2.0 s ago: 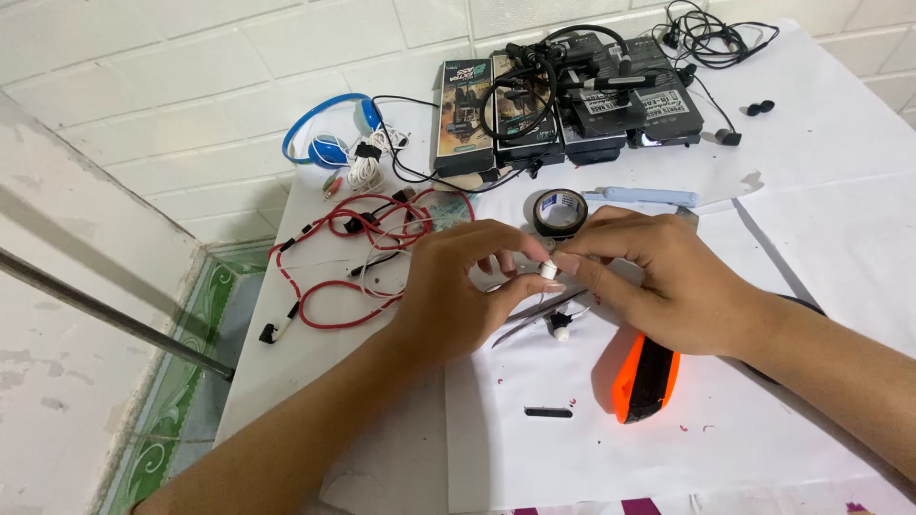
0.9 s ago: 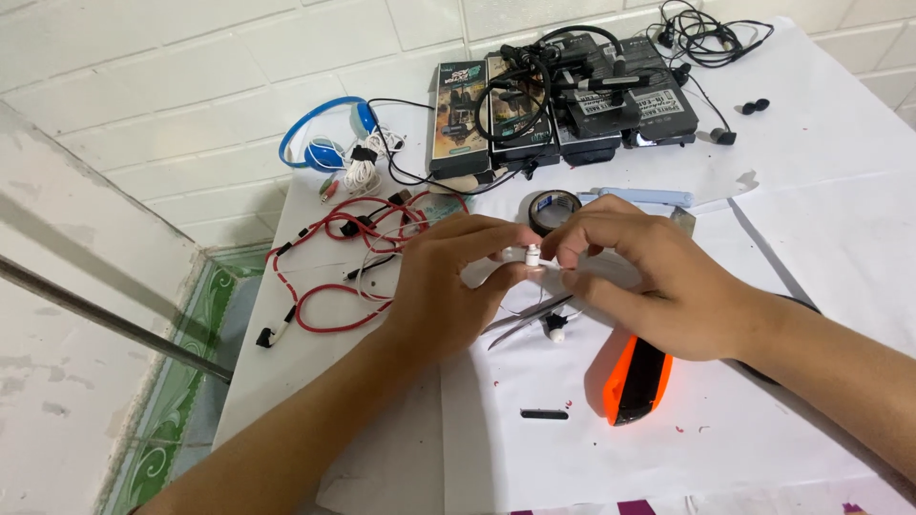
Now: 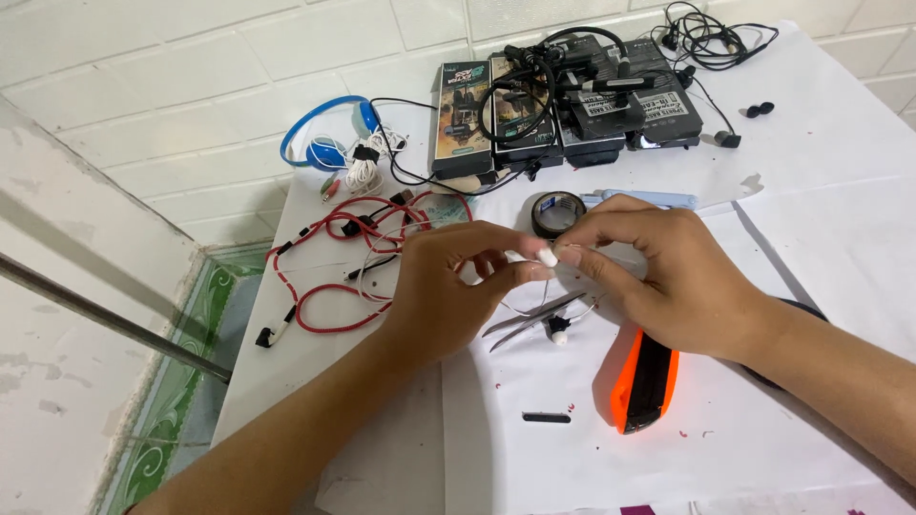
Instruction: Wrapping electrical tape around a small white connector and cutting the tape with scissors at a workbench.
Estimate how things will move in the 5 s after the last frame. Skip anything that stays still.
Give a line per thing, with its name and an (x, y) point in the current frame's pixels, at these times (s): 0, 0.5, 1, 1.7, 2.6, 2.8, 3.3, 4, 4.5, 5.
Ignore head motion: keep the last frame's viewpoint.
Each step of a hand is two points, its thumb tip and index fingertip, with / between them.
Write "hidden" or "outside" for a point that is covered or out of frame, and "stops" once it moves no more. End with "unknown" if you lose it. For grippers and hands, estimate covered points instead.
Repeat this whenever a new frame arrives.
white earbud with thin wire: (547, 257) (549, 265) (552, 266) (553, 272) (538, 255) (539, 254) (542, 261) (552, 272) (559, 277) (561, 276)
left hand: (546, 268)/(542, 253) (547, 270)/(545, 261) (548, 274)/(544, 260) (558, 287)/(548, 267) (538, 267)/(539, 257) (536, 263)/(537, 252) (539, 273)/(542, 251) (550, 279)/(555, 261) (554, 281)/(558, 270) (548, 275)/(563, 265)
right hand: (571, 255)/(554, 257) (570, 260)/(562, 263) (572, 258)/(571, 264) (569, 261)/(570, 274) (560, 271)/(557, 274) (563, 262)/(552, 284) (561, 262)/(552, 289) (572, 259)/(564, 295) (569, 258)/(579, 302) (570, 252)/(572, 296)

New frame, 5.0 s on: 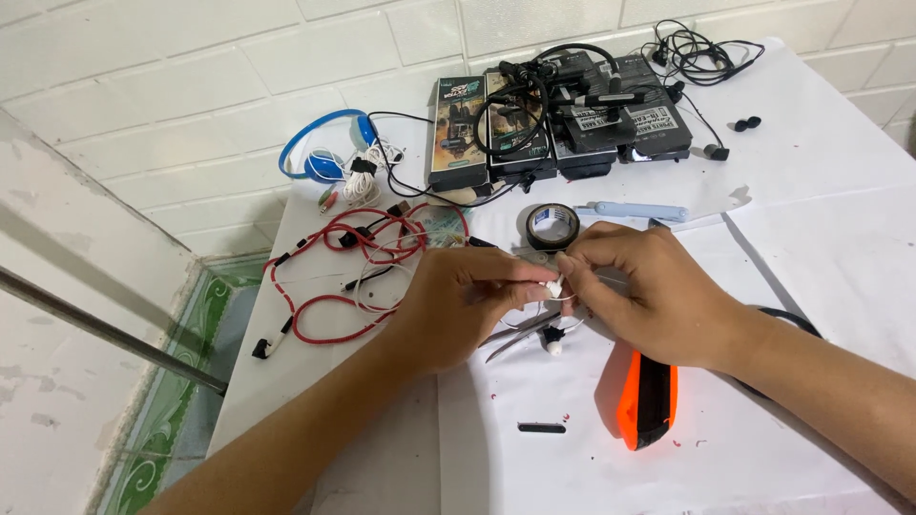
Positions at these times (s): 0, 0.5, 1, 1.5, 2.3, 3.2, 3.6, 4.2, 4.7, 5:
white earbud with thin wire: (554, 288) (551, 289) (554, 290) (552, 291) (551, 295) (543, 279) (541, 273) stops
left hand: (541, 287)/(556, 277) (545, 297)/(553, 280) (554, 302)/(556, 289) (557, 305)/(552, 283) (555, 318)/(547, 293) (546, 292)/(537, 279) (555, 293)/(535, 267) (555, 290)/(538, 273) (555, 290)/(541, 268) (548, 285)/(541, 265)
right hand: (562, 264)/(565, 308) (559, 264)/(562, 307) (565, 265)/(567, 308) (562, 269)/(572, 313) (560, 272)/(572, 307) (559, 267)/(561, 298) (562, 266)/(549, 289) (559, 268)/(549, 291) (559, 258)/(549, 300) (561, 265)/(554, 288)

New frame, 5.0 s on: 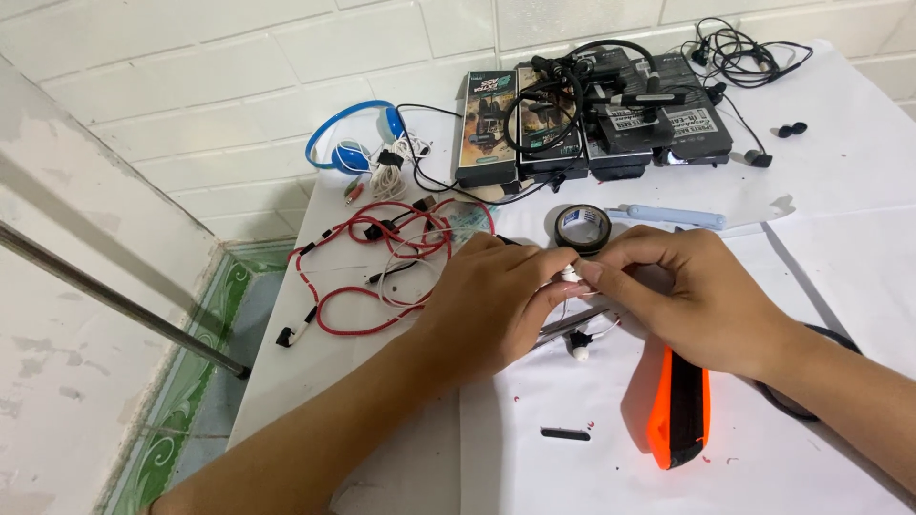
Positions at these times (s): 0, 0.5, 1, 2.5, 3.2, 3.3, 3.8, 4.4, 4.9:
left hand: (575, 289)/(569, 269) (575, 280)/(577, 249) (595, 282)/(584, 237) (563, 279)/(569, 264) (549, 273)/(568, 271) (553, 272)/(567, 276) (555, 273)/(561, 265) (567, 272)/(553, 278) (561, 268)/(563, 276)
right hand: (590, 269)/(580, 293) (582, 276)/(568, 268) (589, 271)/(568, 265) (588, 268)/(570, 285) stops

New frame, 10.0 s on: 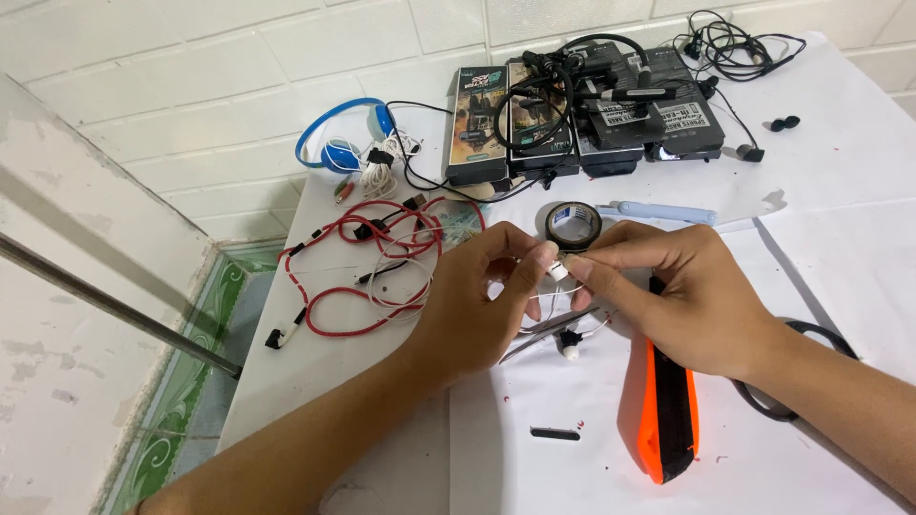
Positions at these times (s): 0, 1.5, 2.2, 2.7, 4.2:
left hand: (551, 252)/(543, 274) (551, 257)/(550, 273) (557, 254)/(550, 260) (566, 272)/(550, 247) (551, 272)/(541, 245)
right hand: (577, 264)/(568, 299) (577, 265)/(560, 284) (578, 261)/(560, 282) (582, 254)/(569, 292) (613, 219)/(582, 268)

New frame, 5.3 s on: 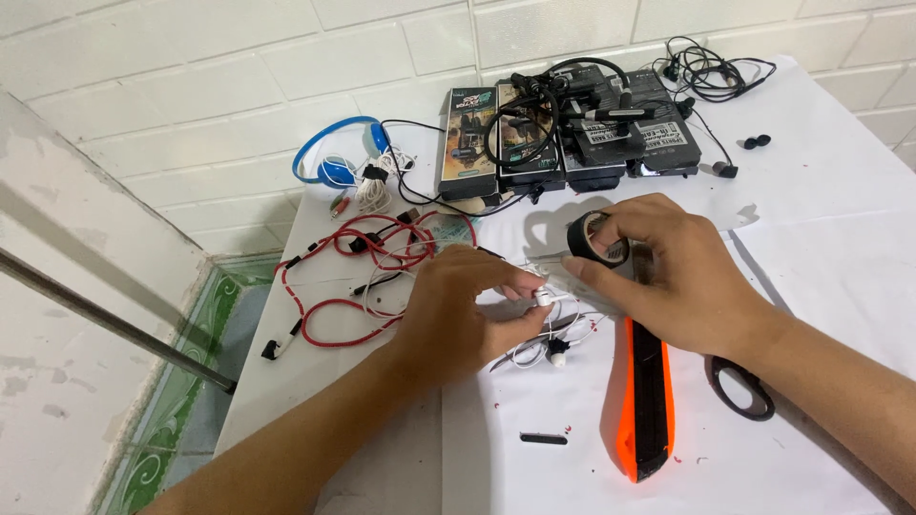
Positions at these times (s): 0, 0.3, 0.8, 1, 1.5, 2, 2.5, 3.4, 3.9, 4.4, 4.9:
black electrical tape roll: (598, 239) (609, 246) (613, 261) (590, 267) (554, 264) (558, 287) (558, 288) (561, 297) (565, 293) (577, 295) (599, 268)
left hand: (549, 313)/(539, 291) (543, 308)/(533, 286) (548, 317)/(537, 292) (547, 322)/(539, 292) (539, 277)/(544, 229) (530, 262)/(535, 256) (517, 265)/(523, 267) (532, 270)/(504, 298) (531, 274)/(514, 300) (544, 265)/(516, 307) (521, 267)/(510, 278)
right hand: (575, 267)/(597, 262) (590, 255)/(583, 261) (580, 268)/(617, 290) (576, 282)/(580, 289) (558, 302)/(543, 284) (576, 334)/(560, 310) (581, 326)/(567, 311) (552, 328)/(571, 321) (554, 325)/(570, 319) (581, 308)/(615, 327) (601, 275)/(635, 296)

